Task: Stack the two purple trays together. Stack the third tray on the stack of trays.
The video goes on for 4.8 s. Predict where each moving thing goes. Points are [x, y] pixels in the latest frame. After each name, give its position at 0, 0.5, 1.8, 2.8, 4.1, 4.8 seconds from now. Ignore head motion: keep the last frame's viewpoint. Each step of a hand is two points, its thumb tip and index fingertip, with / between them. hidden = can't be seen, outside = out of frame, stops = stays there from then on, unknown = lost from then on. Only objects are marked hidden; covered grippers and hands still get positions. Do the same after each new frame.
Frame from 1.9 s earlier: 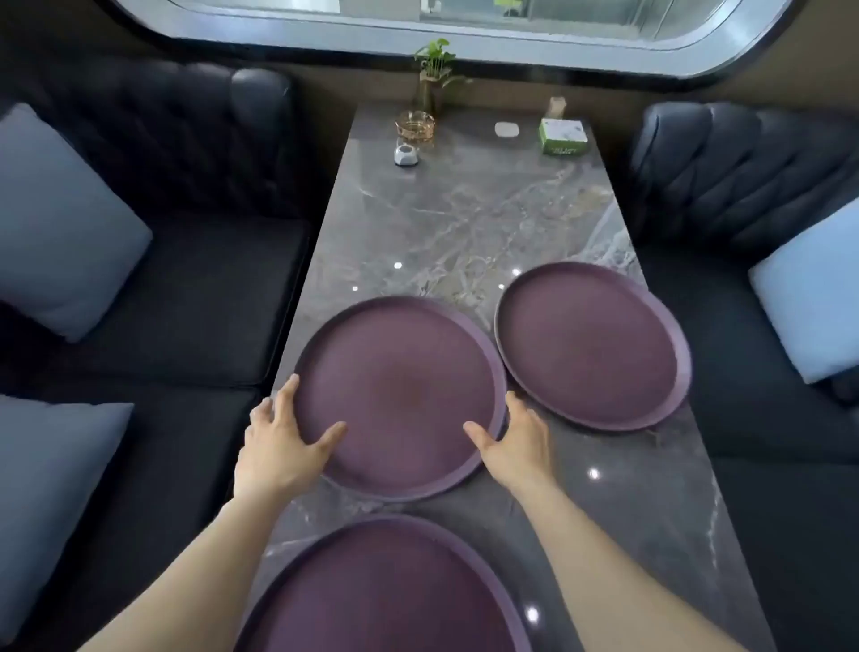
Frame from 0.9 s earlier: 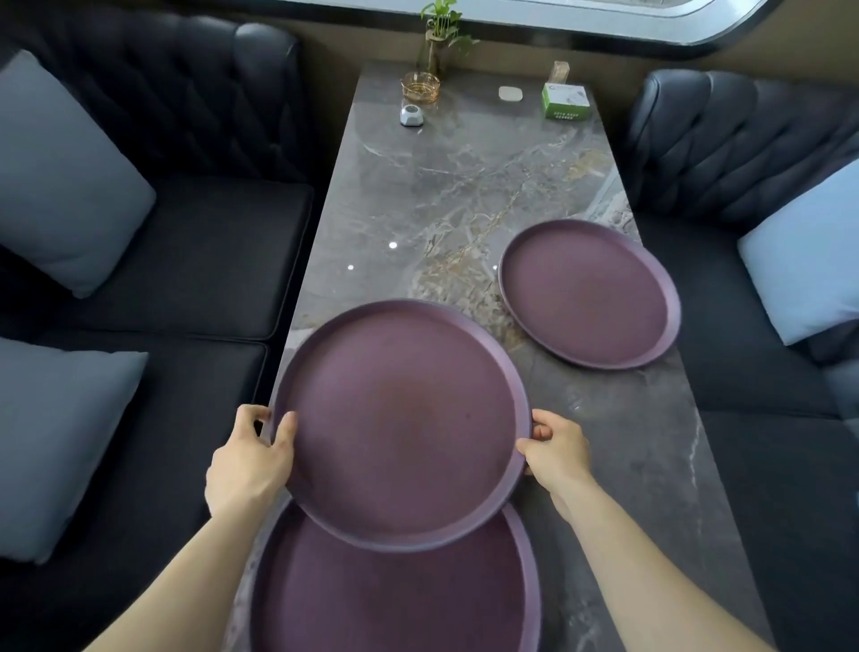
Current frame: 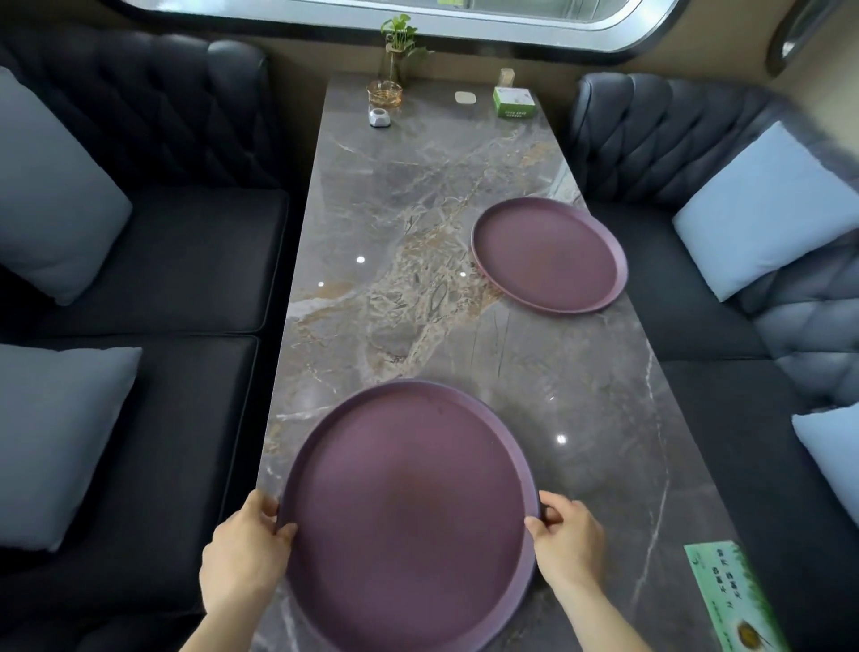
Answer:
round purple tray: [409, 522] [409, 509] hidden [429, 481] hidden hidden
round purple tray: [549, 255] [549, 255] [552, 256] [455, 354] [408, 513] [429, 496]
left hand: [293, 523]/[277, 519] [298, 528]/[275, 523] [515, 266]/[480, 262] [358, 323]/[339, 333] [297, 512]/[279, 510] [363, 481]/[304, 475]
right hand: [528, 530]/[529, 507] [529, 520]/[535, 502] [619, 267]/[638, 263] [558, 370]/[560, 348] [524, 516]/[541, 491] [530, 483]/[556, 473]

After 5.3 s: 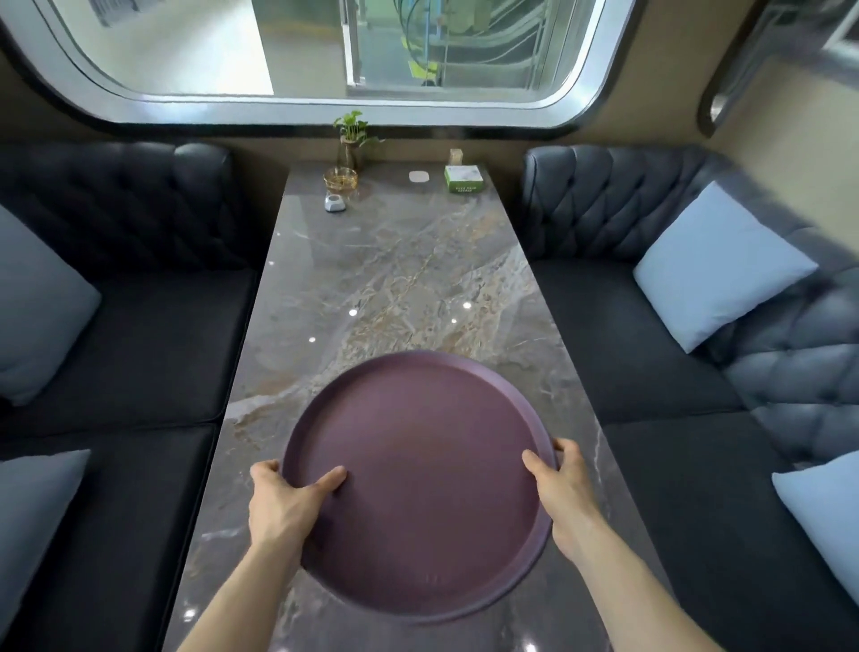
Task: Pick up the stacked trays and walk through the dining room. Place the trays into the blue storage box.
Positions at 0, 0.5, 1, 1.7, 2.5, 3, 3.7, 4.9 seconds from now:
round purple tray: [419, 484] [426, 351] [373, 357] outside hidden hidden hidden hidden
left hand: [347, 470]/[285, 469] [320, 326]/[271, 302] [218, 309]/[170, 267] [683, 456]/[601, 340] unknown
right hand: [527, 452]/[540, 442] [558, 318]/[553, 302] [558, 309]/[590, 266] outside unknown

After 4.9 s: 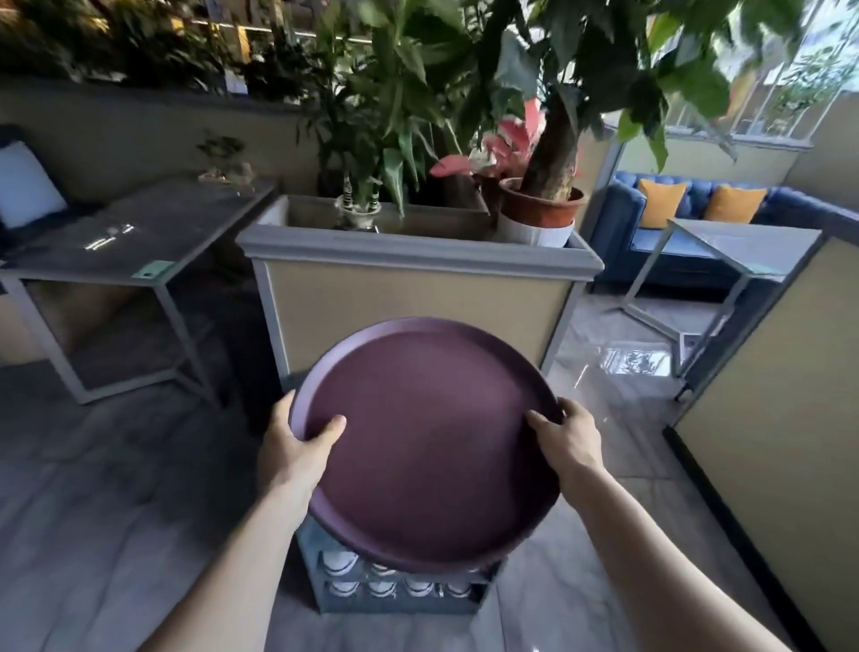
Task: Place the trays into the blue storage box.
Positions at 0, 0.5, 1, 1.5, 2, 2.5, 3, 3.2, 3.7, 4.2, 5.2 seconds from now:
round purple tray: [427, 444] [414, 421] [419, 446] [414, 466] [415, 469] [421, 467] stops
left hand: [344, 416]/[302, 388] [369, 403]/[321, 379] [381, 435]/[334, 415] [377, 457]/[332, 437] [379, 461]/[334, 443] [387, 463]/[339, 445] [391, 464]/[353, 428] [421, 485]/[401, 430] [421, 482]/[400, 433] [421, 495]/[404, 434] [414, 438]/[396, 381]
right hand: [531, 416]/[539, 406] [469, 404]/[497, 409] [466, 430]/[493, 430] [466, 453]/[494, 446] [467, 457]/[497, 451] [477, 458]/[504, 448] [453, 466]/[487, 440] [423, 482]/[447, 438] [422, 485]/[450, 434] [422, 490]/[451, 435] [436, 435]/[459, 392]

